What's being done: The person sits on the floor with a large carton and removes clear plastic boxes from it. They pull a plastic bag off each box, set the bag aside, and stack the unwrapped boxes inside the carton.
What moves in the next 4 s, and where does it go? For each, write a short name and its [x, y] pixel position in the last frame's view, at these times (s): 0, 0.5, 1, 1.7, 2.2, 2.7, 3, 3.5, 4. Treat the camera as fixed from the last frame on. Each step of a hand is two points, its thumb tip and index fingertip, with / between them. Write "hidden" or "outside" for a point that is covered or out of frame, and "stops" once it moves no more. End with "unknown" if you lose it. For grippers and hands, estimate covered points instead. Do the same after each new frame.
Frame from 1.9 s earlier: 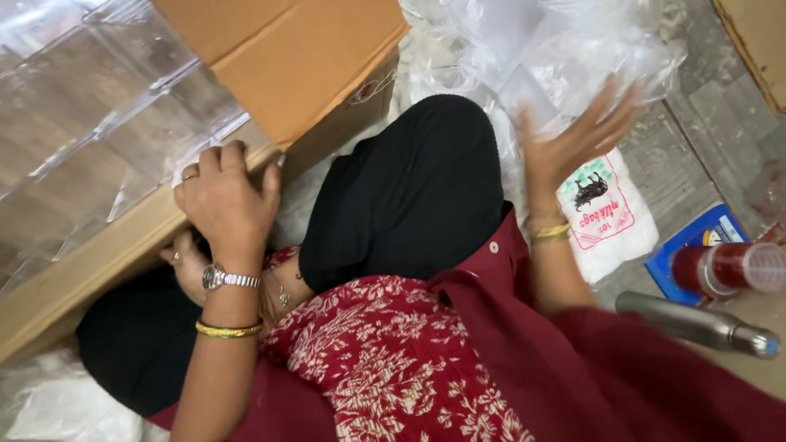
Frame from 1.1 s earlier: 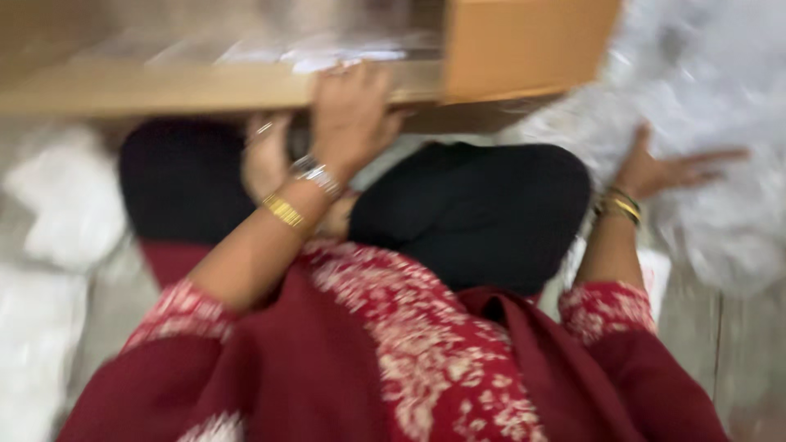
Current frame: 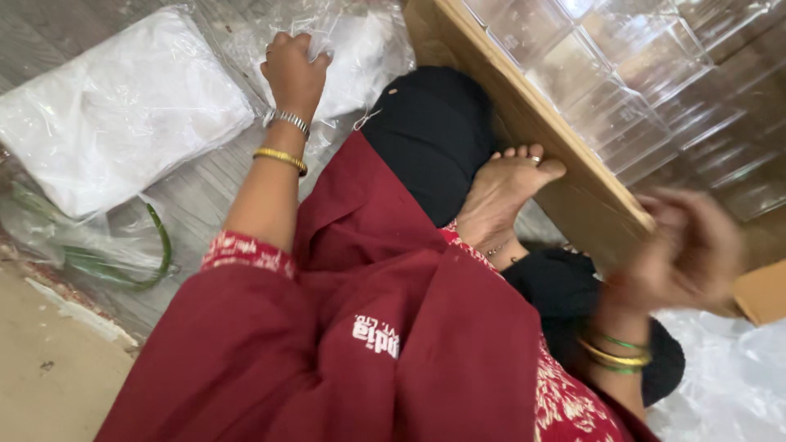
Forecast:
small bundle of white bags in clear wrapper: [344, 61] [347, 68] [352, 57] [348, 83] [342, 81] [337, 83] [351, 69] [354, 80] [360, 76]
left hand: [329, 53]/[310, 36] [323, 86]/[323, 73] [344, 96]/[351, 96] [318, 70]/[329, 80] [326, 90]/[327, 93] [314, 84]/[307, 76] [320, 82]/[323, 88] [379, 130]/[364, 102] [372, 106]/[332, 39]
right hand: [672, 207]/[681, 198] [351, 64]/[351, 43] [348, 72]/[353, 69] [360, 87]/[358, 79] [352, 72]/[348, 82] [349, 87]/[346, 84] [381, 75]/[379, 77] [376, 93]/[372, 75] [384, 99]/[382, 82]

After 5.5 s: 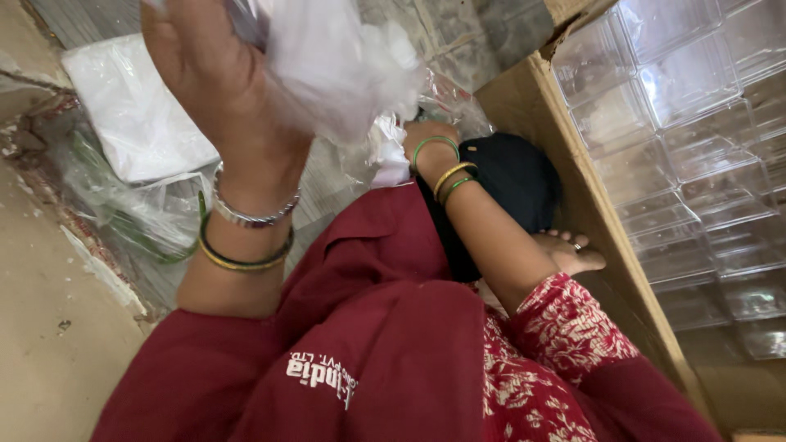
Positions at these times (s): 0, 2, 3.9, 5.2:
small bundle of white bags in clear wrapper: [393, 141] [439, 109] stops
large flat pack of white bags: [135, 110] [135, 110] [279, 112] [319, 135]
bunch of thin whitish plastic bags: [325, 61] [600, 73] [711, 224] hidden
left hand: outside [504, 108]/[514, 40] [263, 101]/[272, 107] [591, 305]/[602, 368]
right hand: [411, 139]/[414, 134] outside [771, 299]/[784, 285] unknown

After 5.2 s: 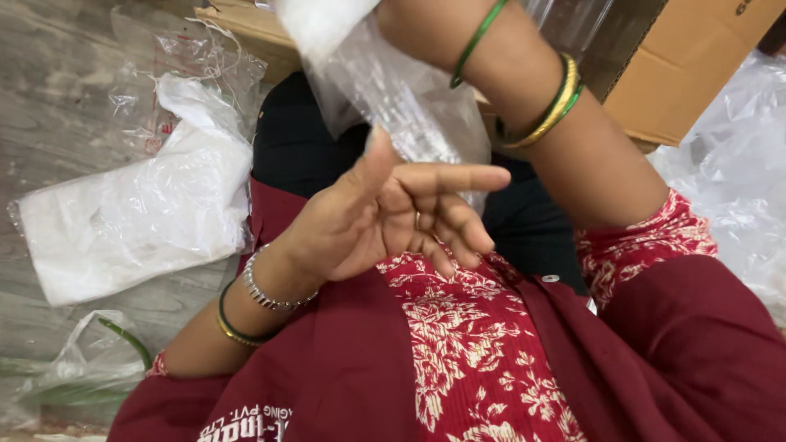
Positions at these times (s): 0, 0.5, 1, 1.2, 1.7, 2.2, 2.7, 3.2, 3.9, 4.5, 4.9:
large cardboard carton: [565, 49] [565, 49] [565, 49] [565, 49] [565, 49] [565, 49] [565, 49] [456, 7] outside stops
bunch of thin whitish plastic bags: hidden [379, 134] [396, 151] [376, 119] [394, 109] [417, 152] [396, 138] [391, 144] [439, 107] [431, 118] [433, 139]
left hand: [365, 133]/[482, 181] [321, 87]/[372, 65] [390, 100]/[396, 81] [376, 69]/[381, 47] [406, 109]/[400, 84] [413, 129]/[428, 115] [401, 87]/[399, 68] [405, 102]/[404, 80] [470, 60]/[460, 44] [437, 53]/[434, 41] [442, 64]/[444, 72]

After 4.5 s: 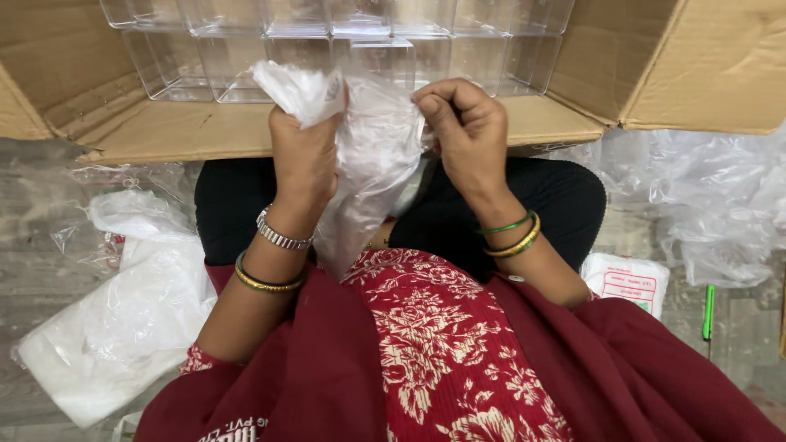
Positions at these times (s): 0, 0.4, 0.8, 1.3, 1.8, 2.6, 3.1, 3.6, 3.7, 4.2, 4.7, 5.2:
bunch of thin whitish plastic bags: [362, 160] [367, 186] [344, 129] [351, 155] [411, 198] [431, 163] [399, 137] [387, 110] [387, 112] [403, 102] [450, 171] [427, 208]
clear plastic box: hidden hidden [414, 10] [408, 20] [500, 243] hidden hidden hidden hidden hidden hidden hidden
thin clear plastic bag: [393, 123] [394, 128] [399, 49] [406, 13] [498, 224] hidden hidden hidden hidden hidden hidden hidden
clear plastic box: hidden hidden hidden hidden hidden hidden hidden hidden hidden [472, 8] [532, 161] [517, 253]
thin clear plastic bag: hidden hidden hidden hidden hidden [480, 130] [431, 95] [427, 63] [434, 51] [467, 9] [544, 166] [509, 258]
left hand: [346, 95]/[340, 81] [353, 106]/[361, 109] [346, 45]/[333, 58] [358, 41]/[364, 44] [448, 127]/[442, 128] [446, 129]/[449, 60] [387, 55]/[389, 67] outside [376, 1]/outside outside/[394, 8] [507, 109]/[499, 104] [482, 141]/[471, 144]
right hand: [426, 96]/[423, 99] [456, 93]/[446, 108] [431, 35]/[440, 15] [438, 22]/[427, 11] [515, 208]/[501, 186] [536, 123]/[520, 111] [456, 93]/[458, 71] outside outside [453, 4]/outside [540, 94]/[504, 84] [494, 218]/[477, 188]

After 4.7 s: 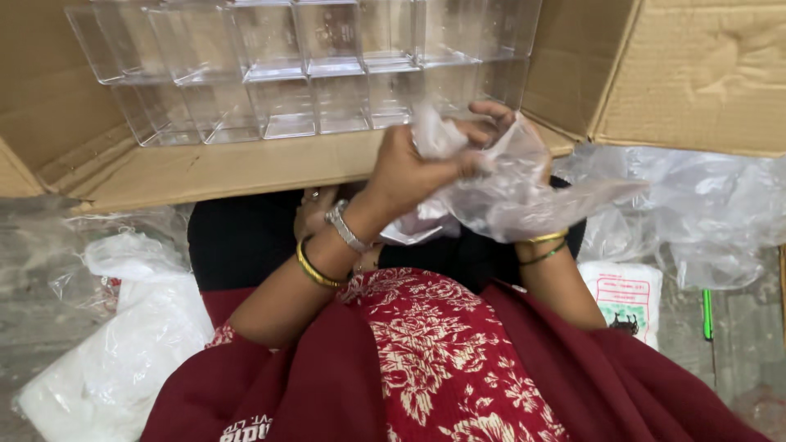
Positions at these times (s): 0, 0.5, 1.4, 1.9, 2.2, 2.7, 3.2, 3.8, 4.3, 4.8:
bunch of thin whitish plastic bags: [424, 203] [413, 233] [420, 185] [412, 179] [372, 187] [364, 172] [356, 178] [341, 158] [368, 198] [392, 231]
clear plastic box: [506, 184] [500, 275] [622, 191] hidden hidden hidden hidden hidden hidden hidden
thin clear plastic bag: [516, 190] [495, 279] [625, 194] hidden hidden hidden hidden hidden hidden hidden
clear plastic box: hidden hidden hidden hidden hidden hidden hidden [345, 51] [411, 110] [474, 264]
thin clear plastic bag: hidden hidden hidden hidden hidden [389, 141] [378, 132] [366, 96] [407, 109] [470, 251]
left hand: [472, 142]/[466, 135] [461, 165]/[450, 168] [408, 129]/[402, 91] [389, 105]/[408, 92] [369, 127]/[356, 101] [357, 119]/[346, 107] [335, 92]/[339, 96] [309, 49]/[298, 59] [355, 72]/[361, 77] [445, 153]/[429, 162]
right hand: [507, 121]/[473, 113] [473, 242]/[456, 213] [577, 191]/[622, 176] [449, 160]/[458, 141] [402, 124]/[398, 95] [411, 102]/[411, 92] [407, 75]/[400, 95] [371, 29]/outside [448, 48]/outside [479, 227]/[470, 207]

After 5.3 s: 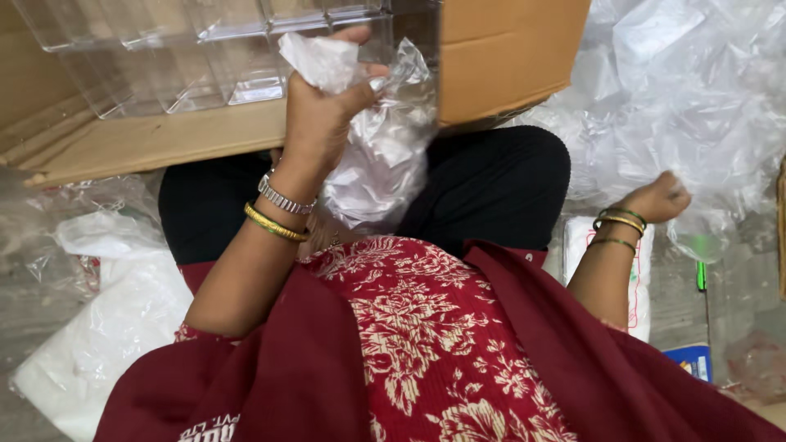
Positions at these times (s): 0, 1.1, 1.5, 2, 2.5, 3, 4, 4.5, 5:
bunch of thin whitish plastic bags: [375, 141] [270, 168] [282, 129] [286, 135] [306, 211] [365, 158] [345, 167] [302, 168] [275, 171]
clear plastic box: hidden hidden [270, 13] outside [409, 183] [661, 143] hidden hidden hidden
thin clear plastic bag: hidden [253, 94] outside outside [412, 193] [665, 147] hidden hidden hidden
left hand: [379, 89]/[366, 30] [158, 55]/[184, 59] [213, 15]/[214, 16] [218, 11]/[222, 9] [350, 119]/[352, 135] [368, 102]/[355, 64] [313, 87]/[312, 75] [235, 100]/[235, 74] [222, 102]/[208, 91]
right hand: [673, 165]/[684, 178] [272, 23]/[268, 39] outside outside [389, 176]/[371, 146] [672, 153]/[703, 157] [342, 100]/[346, 89] [282, 84]/[281, 76] [271, 50]/[278, 51]

